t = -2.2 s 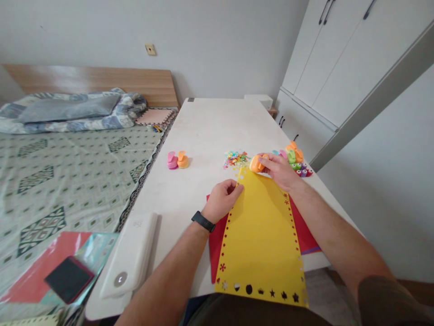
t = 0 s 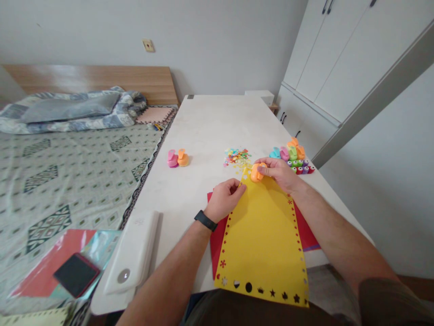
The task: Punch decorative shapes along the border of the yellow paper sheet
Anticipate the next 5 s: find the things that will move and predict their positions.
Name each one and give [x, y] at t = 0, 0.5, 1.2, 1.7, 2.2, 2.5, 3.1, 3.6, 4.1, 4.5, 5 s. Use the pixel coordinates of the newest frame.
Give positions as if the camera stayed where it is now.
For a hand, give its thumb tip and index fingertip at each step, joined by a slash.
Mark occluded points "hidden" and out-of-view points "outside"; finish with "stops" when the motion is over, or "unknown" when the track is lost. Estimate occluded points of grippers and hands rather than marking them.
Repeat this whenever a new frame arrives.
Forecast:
yellow paper sheet: [261, 235] [261, 235] [260, 236] [261, 238] [263, 245] [266, 249] [267, 250] [268, 251] [267, 251] [266, 254] [262, 255]
orange craft punch: [258, 172] [257, 172] [261, 162] [261, 162] [258, 159] [258, 161] [253, 175] [255, 169] [249, 161] [224, 156] [195, 159]
left hand: [247, 186]/[242, 193] [247, 187]/[243, 193] [244, 186]/[240, 193] [242, 187]/[237, 194] [242, 195]/[239, 198] [245, 201]/[245, 204] [245, 202]/[244, 206] [245, 202]/[242, 206] [244, 200]/[239, 204] stops
right hand: [258, 169]/[256, 165] [257, 170]/[256, 165] [264, 157]/[262, 156] [263, 157]/[262, 157] [256, 159]/[258, 153] [257, 159]/[258, 154] [252, 164]/[253, 173] [257, 159]/[255, 167] [251, 149]/[249, 159] [221, 144]/[223, 155] [188, 151]/[197, 161]

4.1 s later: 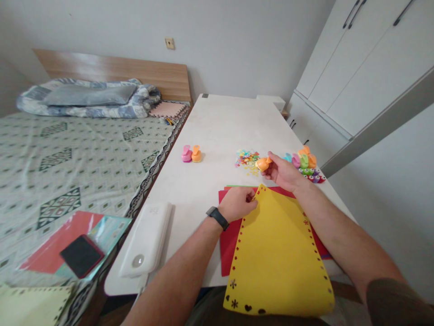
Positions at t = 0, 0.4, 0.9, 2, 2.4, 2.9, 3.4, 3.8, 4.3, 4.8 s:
yellow paper sheet: [278, 254] [277, 257] [272, 257] [270, 262] [273, 258] [275, 253] [277, 252] [274, 247] [274, 241] [273, 239]
orange craft punch: [263, 164] [239, 157] [209, 156] [205, 155] stops
orange craft punch: [304, 150] [304, 150] [304, 150] [304, 150] [304, 150] [304, 150] [304, 150] [292, 141] [277, 169] [275, 177]
left hand: [256, 201]/[251, 205] [255, 201]/[249, 204] [253, 201]/[248, 204] [253, 201]/[249, 204] [254, 201]/[249, 205] [254, 201]/[251, 203] [255, 200]/[250, 203] [257, 195]/[249, 198] [258, 191]/[253, 193] [258, 190]/[254, 192]
right hand: [268, 152]/[264, 162] [239, 144]/[239, 155] [203, 148]/[211, 158] [204, 152]/[208, 155] [217, 141]/[219, 143] [301, 141]/[303, 141] [303, 144]/[308, 145] [294, 136]/[300, 137] [280, 167]/[275, 162] [276, 176]/[272, 170]

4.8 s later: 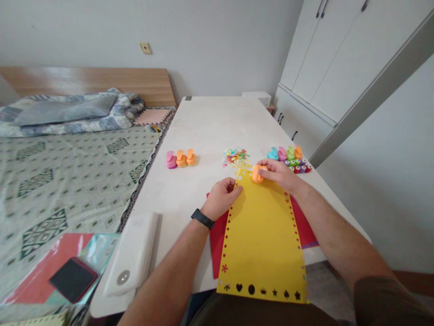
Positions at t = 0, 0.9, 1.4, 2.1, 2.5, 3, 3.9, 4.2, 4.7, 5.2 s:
yellow paper sheet: [261, 235] [260, 234] [260, 234] [260, 235] [260, 235] [260, 234] [261, 234] [261, 235] [266, 248] [265, 248]
orange craft punch: [258, 173] [261, 173] [259, 175] [261, 176] [261, 175] [261, 174] [266, 163] [266, 162] [268, 161] [254, 167]
left hand: [243, 188]/[240, 190] [244, 187]/[240, 190] [244, 187]/[240, 190] [244, 187]/[241, 190] [245, 187]/[241, 191] [244, 188]/[241, 190] [244, 186]/[240, 189] [243, 186]/[239, 189] [250, 198]/[247, 201] [250, 201]/[247, 204]
right hand: [259, 172]/[256, 167] [260, 172]/[256, 166] [259, 172]/[255, 167] [260, 172]/[258, 168] [260, 172]/[258, 169] [260, 171]/[258, 167] [267, 159]/[267, 156] [268, 157]/[267, 157] [277, 148]/[269, 156] [256, 166]/[258, 161]

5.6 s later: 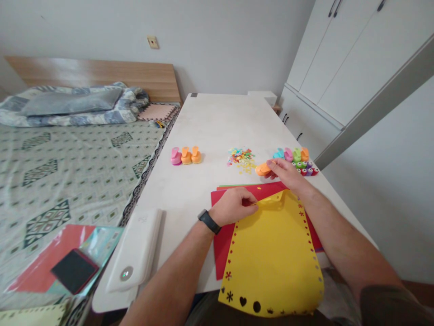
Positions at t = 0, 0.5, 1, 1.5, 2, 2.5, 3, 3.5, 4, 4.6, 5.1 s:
yellow paper sheet: [272, 253] [272, 253] [272, 254] [272, 256] [272, 257] [265, 262] [269, 259] [272, 256] [273, 254] [266, 245] [265, 240]
orange craft punch: [263, 169] [265, 166] [268, 160] [267, 156] [215, 155] [205, 156] stops
turquoise craft punch: [279, 153] [279, 153] [279, 153] [279, 153] [279, 153] [279, 153] [279, 153] [279, 153] [279, 157] [275, 162] [277, 168]
left hand: [256, 207]/[256, 209] [256, 208]/[256, 210] [256, 205]/[254, 207] [255, 205]/[253, 208] [254, 205]/[252, 208] [253, 205]/[250, 208] [253, 205]/[250, 208] [253, 200]/[247, 205] [254, 199]/[250, 201] [250, 190]/[246, 193] [250, 187]/[247, 189]
right hand: [268, 162]/[265, 168] [272, 157]/[267, 163] [277, 152]/[271, 157] [273, 147]/[267, 153] [210, 153]/[214, 152] [199, 155]/[204, 156] [206, 145]/[215, 140] [274, 139]/[278, 140] [276, 151]/[280, 152] [283, 152]/[283, 157] [283, 158]/[283, 165]

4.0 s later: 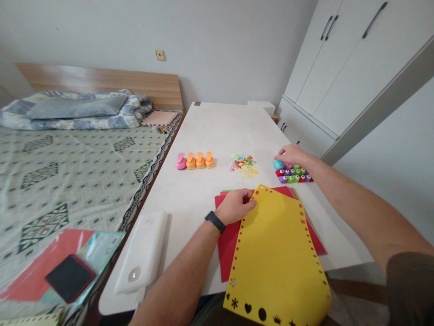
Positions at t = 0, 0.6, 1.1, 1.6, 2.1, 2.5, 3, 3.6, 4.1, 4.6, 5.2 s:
yellow paper sheet: [275, 255] [269, 247] [268, 241] [265, 239] [265, 235] [265, 239] [266, 247] [265, 246] [265, 243] stops
turquoise craft punch: [279, 163] [277, 168] [280, 173] [282, 172] [276, 176] [274, 180] [271, 184] stops
left hand: [256, 202]/[253, 205] [253, 194]/[249, 197] [253, 191]/[250, 193] [251, 190]/[246, 193] [251, 187]/[247, 191] [258, 189]/[252, 188] [260, 193]/[262, 188] [260, 191]/[261, 183] [261, 191]/[261, 182] [261, 192]/[262, 185] [262, 193]/[263, 185]
right hand: [276, 158]/[280, 159] [284, 158]/[283, 163] [284, 164]/[283, 170] [286, 163]/[283, 168] [278, 171]/[277, 174] [274, 175]/[274, 178] [272, 178]/[271, 180] [270, 182]/[263, 176] [271, 182]/[264, 178] stops

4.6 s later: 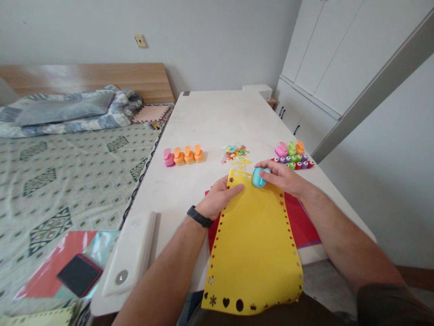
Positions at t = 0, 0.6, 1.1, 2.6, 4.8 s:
turquoise craft punch: [260, 177] [260, 178] [260, 179] [262, 171] [256, 152]
left hand: [247, 186]/[250, 178] [248, 187]/[252, 178] [248, 188]/[251, 179] [246, 186]/[249, 178] [245, 194]/[243, 191]
right hand: [260, 174]/[254, 169] [260, 175]/[256, 172] [259, 175]/[257, 172] [263, 166]/[260, 165] [265, 140]/[256, 154]

